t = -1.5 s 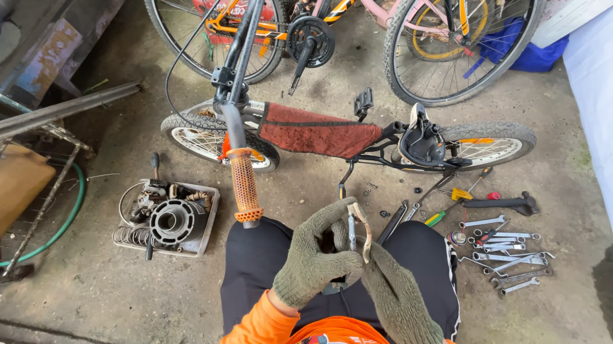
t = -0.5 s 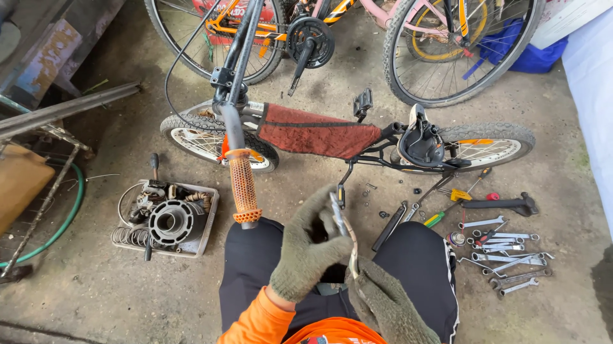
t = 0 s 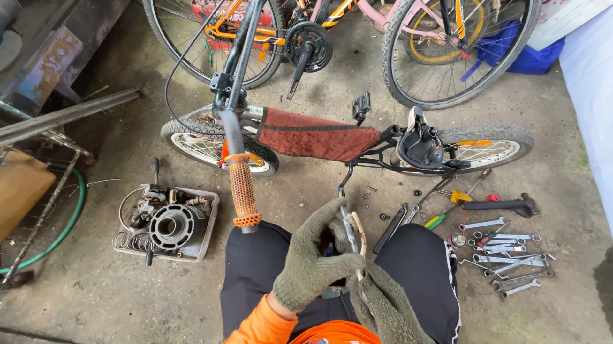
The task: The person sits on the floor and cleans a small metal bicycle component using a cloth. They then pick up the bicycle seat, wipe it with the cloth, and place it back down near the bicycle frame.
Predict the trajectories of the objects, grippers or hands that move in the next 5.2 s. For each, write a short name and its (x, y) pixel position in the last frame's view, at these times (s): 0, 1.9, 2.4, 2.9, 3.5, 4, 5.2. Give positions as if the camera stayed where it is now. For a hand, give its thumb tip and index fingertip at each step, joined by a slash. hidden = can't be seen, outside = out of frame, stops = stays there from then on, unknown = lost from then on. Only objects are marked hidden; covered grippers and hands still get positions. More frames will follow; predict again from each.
small silver metal bolt: (349, 228) (343, 231) (342, 229) (344, 231) (328, 227) (333, 227) (346, 241)
worn beige toothbrush: (363, 242) hidden hidden (353, 262) (342, 270) (351, 254) (362, 244)
left hand: (361, 266)/(348, 203) (358, 268)/(340, 202) (356, 269)/(341, 204) (350, 275)/(345, 214) (327, 256)/(338, 205) (330, 257)/(339, 206) (345, 270)/(352, 218)

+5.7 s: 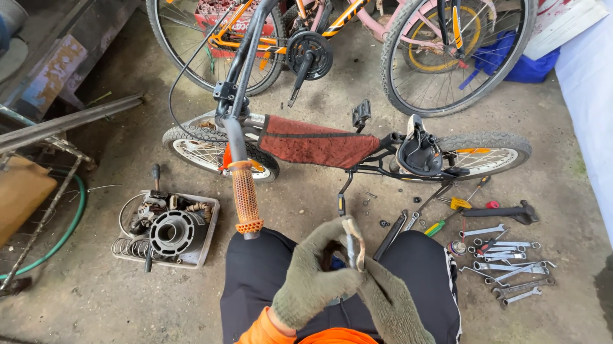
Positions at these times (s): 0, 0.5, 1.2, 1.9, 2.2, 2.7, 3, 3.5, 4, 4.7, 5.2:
small silver metal bolt: (351, 247) (342, 230) (352, 234) (335, 217) (351, 232) (349, 233) (346, 232) (346, 232) (352, 234) (344, 223) (342, 219)
left hand: (360, 283)/(355, 226) (354, 260)/(339, 210) (353, 247)/(355, 222) (338, 235)/(337, 212) (352, 252)/(354, 226) (349, 249)/(351, 227) (350, 250)/(354, 227) (349, 248)/(354, 227) (352, 249)/(355, 228) (345, 244)/(346, 218) (344, 247)/(343, 217)
right hand: (359, 277)/(351, 261) (366, 282)/(360, 262) (366, 275)/(366, 255) (363, 279)/(359, 259) (365, 276)/(363, 252) (363, 279)/(361, 256) (361, 282)/(358, 261) stops

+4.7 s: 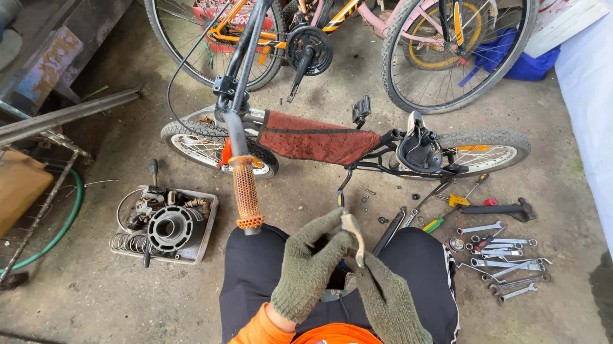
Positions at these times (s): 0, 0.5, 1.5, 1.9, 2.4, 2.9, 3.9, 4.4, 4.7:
small silver metal bolt: (344, 221) (342, 217) (331, 215) (340, 223) (343, 227) (346, 227) (352, 226) (346, 226) (328, 210)
left hand: (345, 242)/(346, 215) (344, 245)/(343, 215) (333, 236)/(335, 210) (341, 241)/(348, 220) (342, 241)/(350, 221) (344, 242)/(352, 221) (350, 241)/(357, 220) (344, 243)/(350, 221) (329, 230)/(328, 204)
right hand: (360, 278)/(358, 256) (360, 282)/(358, 258) (360, 278)/(359, 256) (357, 277)/(356, 256) (359, 272)/(356, 256) (359, 272)/(356, 254) (362, 274)/(357, 257) (358, 276)/(353, 260) (352, 284)/(349, 266)

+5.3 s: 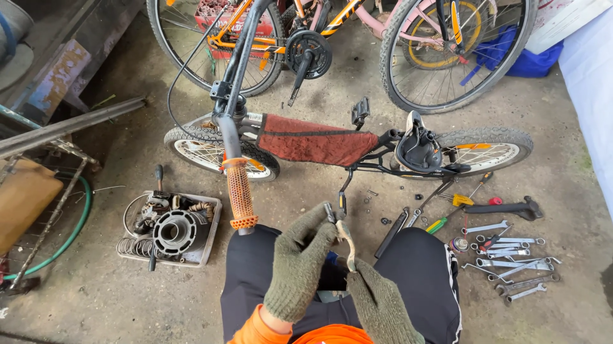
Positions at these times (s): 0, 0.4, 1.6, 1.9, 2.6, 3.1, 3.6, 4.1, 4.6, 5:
small silver metal bolt: (329, 212) (325, 209) (335, 216) (329, 212) (319, 204) (319, 204) (317, 203) (314, 207) (340, 228) (339, 217)
worn beige toothbrush: (351, 247) (351, 251) (356, 244) (352, 245) (349, 248) (349, 248) (348, 249) (352, 246) (368, 237) (361, 243)
left hand: (332, 233)/(333, 209) (327, 226)/(325, 203) (339, 236)/(341, 214) (332, 230)/(331, 208) (321, 220)/(318, 201) (322, 220)/(319, 200) (316, 216)/(304, 187) (316, 218)/(305, 191) (338, 238)/(339, 226) (329, 229)/(337, 214)
right hand: (353, 282)/(349, 266) (352, 285)/(350, 267) (355, 281)/(350, 269) (356, 282)/(351, 268) (351, 283)/(347, 268) (352, 283)/(348, 268) (352, 282)/(348, 268) (355, 282)/(349, 267) (365, 276)/(362, 258) (361, 278)/(356, 264)

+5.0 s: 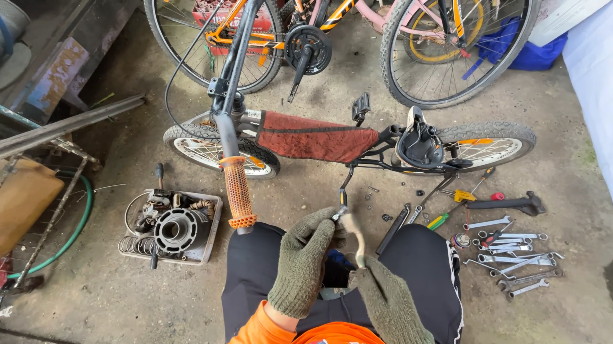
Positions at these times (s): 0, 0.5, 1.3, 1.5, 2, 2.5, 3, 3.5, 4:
worn beige toothbrush: (361, 241) (362, 240) (359, 243) (360, 241) (360, 244) (358, 245) (351, 250) (353, 247) (356, 243)
left hand: (328, 228)/(336, 212) (344, 238)/(352, 215) (341, 236)/(350, 216) (346, 240)/(356, 225) (343, 239)/(352, 220) (340, 234)/(349, 217) (328, 225)/(333, 205) (331, 230)/(338, 209) (338, 234)/(342, 216)

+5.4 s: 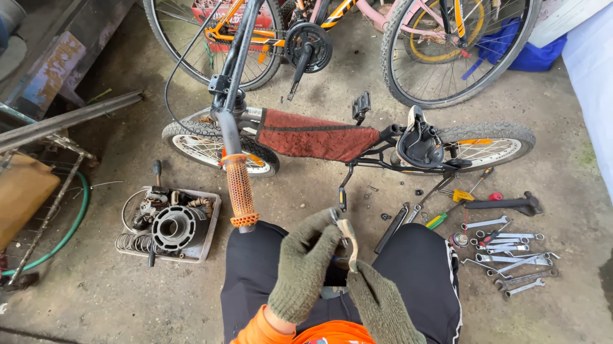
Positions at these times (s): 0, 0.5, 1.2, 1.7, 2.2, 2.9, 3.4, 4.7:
left hand: (335, 235)/(339, 216) (335, 233)/(339, 213) (335, 234)/(341, 214) (338, 238)/(345, 217) (341, 241)/(351, 221) (334, 232)/(341, 210) stops

